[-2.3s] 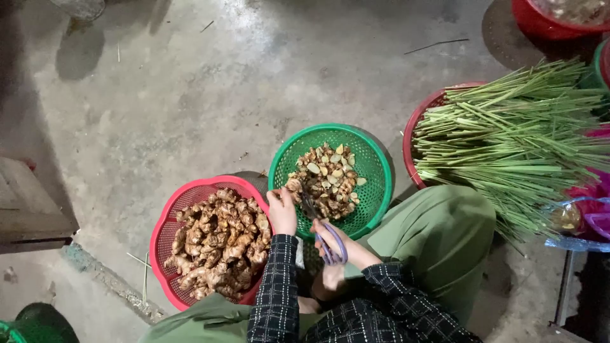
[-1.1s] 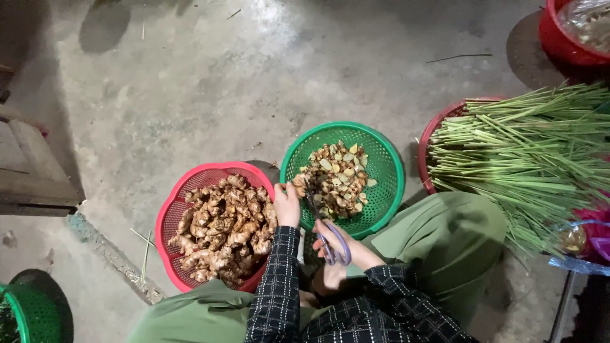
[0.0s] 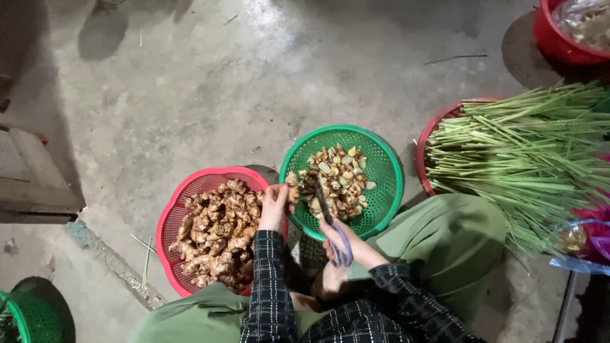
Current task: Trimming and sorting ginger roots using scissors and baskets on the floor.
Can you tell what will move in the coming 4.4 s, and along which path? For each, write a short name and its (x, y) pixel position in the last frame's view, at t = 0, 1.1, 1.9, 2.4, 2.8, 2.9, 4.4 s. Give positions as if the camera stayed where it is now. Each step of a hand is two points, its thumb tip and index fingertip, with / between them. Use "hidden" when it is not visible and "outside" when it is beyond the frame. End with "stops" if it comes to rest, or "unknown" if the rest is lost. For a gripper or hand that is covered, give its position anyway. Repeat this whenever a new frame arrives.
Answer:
small ginger piece: (291, 186) (292, 194) (309, 188) (296, 187) (303, 188) (303, 187) (300, 192)
left hand: (285, 186)/(283, 188) (280, 187)/(283, 194) (313, 195)/(309, 196) (292, 187)/(289, 188) (311, 191)/(304, 190) (313, 191)/(305, 191) (302, 191)/(299, 194)
right hand: (322, 221)/(324, 228) (321, 231)/(332, 240) (320, 216)/(320, 226) (319, 220)/(322, 230) (315, 214)/(325, 217) (316, 213)/(322, 216) (313, 218)/(321, 222)

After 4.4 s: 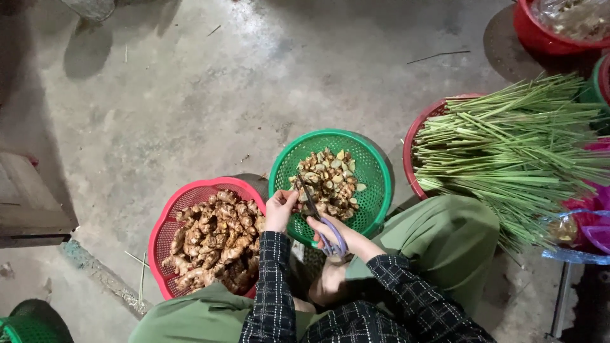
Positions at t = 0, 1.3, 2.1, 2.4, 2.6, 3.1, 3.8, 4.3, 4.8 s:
purple-handled scissors: (319, 219) (355, 196) (332, 216) (335, 219) (332, 208) (324, 204) (320, 216) (326, 219) (321, 220)
small ginger piece: (294, 193) (319, 187) (302, 201) (304, 205) hidden hidden hidden hidden hidden
large knobbly ginger root: hidden hidden hidden hidden hidden (252, 219) (284, 208) (287, 210) (282, 202)
left hand: (295, 192)/(293, 195) (323, 190)/(319, 181) (303, 201)/(298, 200) (307, 205)/(302, 205) (293, 212)/(292, 209) (251, 231)/(248, 229) (267, 215)/(273, 208) (273, 204)/(275, 212) (268, 202)/(271, 212)
right hand: (307, 218)/(316, 222) (345, 200)/(350, 196) (318, 219)/(331, 226) (322, 229)/(335, 232) (321, 220)/(333, 221) (311, 210)/(319, 210) (308, 218)/(315, 209) (317, 224)/(325, 228) (311, 220)/(319, 217)

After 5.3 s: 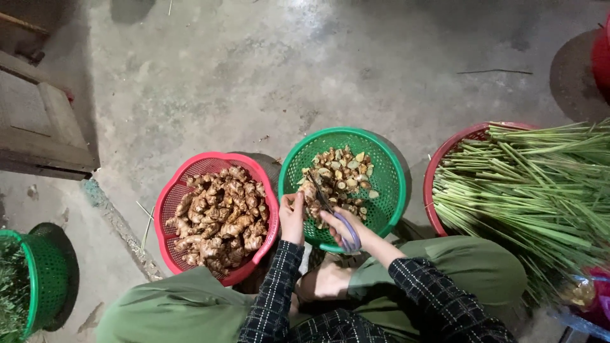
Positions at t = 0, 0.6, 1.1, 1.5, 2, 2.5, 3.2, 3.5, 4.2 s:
large knobbly ginger root: (306, 191) (295, 192) (301, 195) (311, 194) (286, 179) (304, 187) (292, 184) (304, 185) (300, 188)
left hand: (298, 192)/(297, 197) (280, 187)/(280, 199) (290, 187)/(291, 198) (300, 187)/(299, 197) (277, 179)/(278, 183) (299, 190)/(303, 194) (296, 181)/(288, 181) (313, 191)/(301, 187) (292, 186)/(297, 193)
right hand: (325, 213)/(329, 221) (316, 217)/(326, 211) (318, 213)/(325, 212) (326, 218)/(330, 218) (326, 208)/(330, 209) (330, 201)/(325, 213) (320, 209)/(328, 214) (325, 205)/(331, 209) (315, 212)/(329, 207)

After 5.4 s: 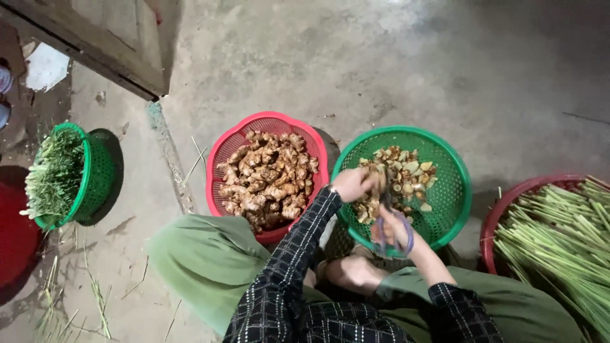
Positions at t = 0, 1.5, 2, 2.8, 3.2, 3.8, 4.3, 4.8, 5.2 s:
purple-handled scissors: (389, 212) (388, 214) (381, 201) (377, 190) (376, 190) (373, 201) (371, 201) (371, 194) (371, 195)
large knobbly ginger root: (373, 178) (368, 167) (364, 166) (361, 148) (368, 159) (356, 151) (358, 165) stops
left hand: (376, 181)/(369, 181) (365, 157)/(363, 168) (364, 172)/(363, 180) (356, 156)/(356, 158) (373, 171)/(366, 174) (352, 157)/(351, 164) (351, 159)/(351, 170) (351, 160)/(350, 168) (358, 159)/(357, 168)
right hand: (380, 203)/(379, 211) (378, 209)/(382, 219) (377, 191)/(371, 197) (372, 186)/(372, 190) (372, 184)/(374, 190) (363, 198)/(363, 204) (366, 194)/(367, 195) (370, 192)/(368, 196) (371, 192)/(369, 195)

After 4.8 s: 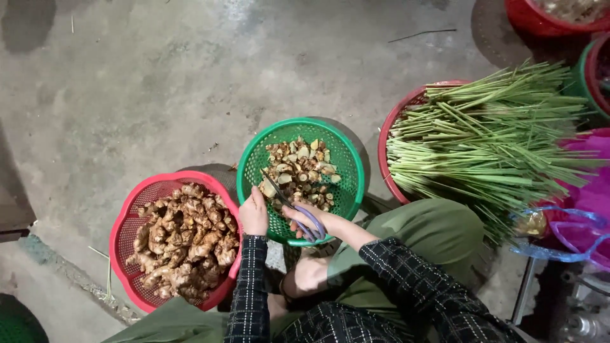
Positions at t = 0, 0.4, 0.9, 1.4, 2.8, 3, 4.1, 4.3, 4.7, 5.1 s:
purple-handled scissors: (291, 206) (292, 207) (295, 214) (298, 219) (298, 218) (293, 214) (346, 181) (357, 190) (325, 204) (299, 216)
large knobbly ginger root: (266, 189) (267, 189) (271, 194) (255, 189) (255, 184) (254, 184) hidden hidden hidden hidden
stubby ginger chunk: hidden hidden hidden hidden hidden hidden hidden hidden (292, 192) (262, 184)
left hand: (256, 189)/(263, 194) (259, 186)/(267, 191) (267, 190)/(273, 201) (251, 186)/(260, 195) (256, 194)/(252, 188) (254, 194)/(248, 189) (288, 199)/(261, 185) (300, 210)/(289, 191) (293, 193)/(284, 181) (264, 183)/(254, 180)
right hand: (285, 207)/(293, 208) (286, 206)/(294, 206) (288, 223)/(296, 237) (292, 225)/(298, 233) (291, 222)/(296, 224) (285, 214)/(296, 215) (332, 180)/(337, 190) (345, 192)/(347, 198) (311, 203)/(318, 198) (283, 219)/(294, 211)

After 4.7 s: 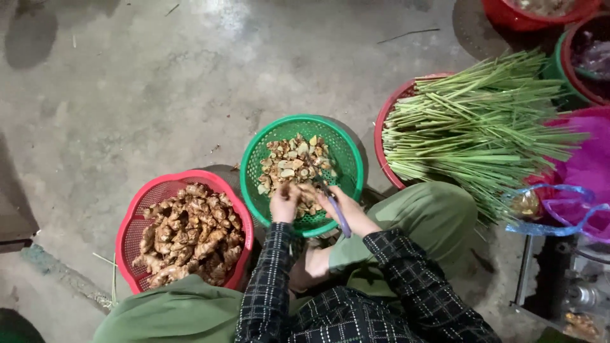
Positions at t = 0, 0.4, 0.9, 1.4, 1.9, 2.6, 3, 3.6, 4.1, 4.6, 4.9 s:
purple-handled scissors: (331, 197) (306, 210) (306, 209) (307, 210) (309, 211) (302, 213) (305, 211) (309, 217) (307, 211) (315, 201) (311, 207)
stubby ginger chunk: (297, 191) (268, 183) (272, 181) (272, 182) (274, 181) (272, 184) (276, 182) (280, 184) (282, 186) (277, 184) (279, 181)
left hand: (298, 191)/(289, 180) (270, 182)/(260, 180) (275, 182)/(263, 177) (279, 182)/(268, 181) (281, 184)/(271, 181) (266, 185)/(266, 180) (282, 187)/(275, 179) (282, 183)/(278, 185) (286, 187)/(279, 187) (266, 185)/(269, 174) (268, 185)/(269, 173)
right hand: (318, 196)/(324, 193) (291, 211)/(301, 206) (297, 213)/(304, 214) (299, 217)/(304, 217) (299, 214)/(307, 214) (286, 214)/(296, 213) (294, 213)/(302, 211) (298, 222)/(305, 223) (296, 212)/(306, 209) (303, 201)/(310, 211) (299, 206)/(303, 211)

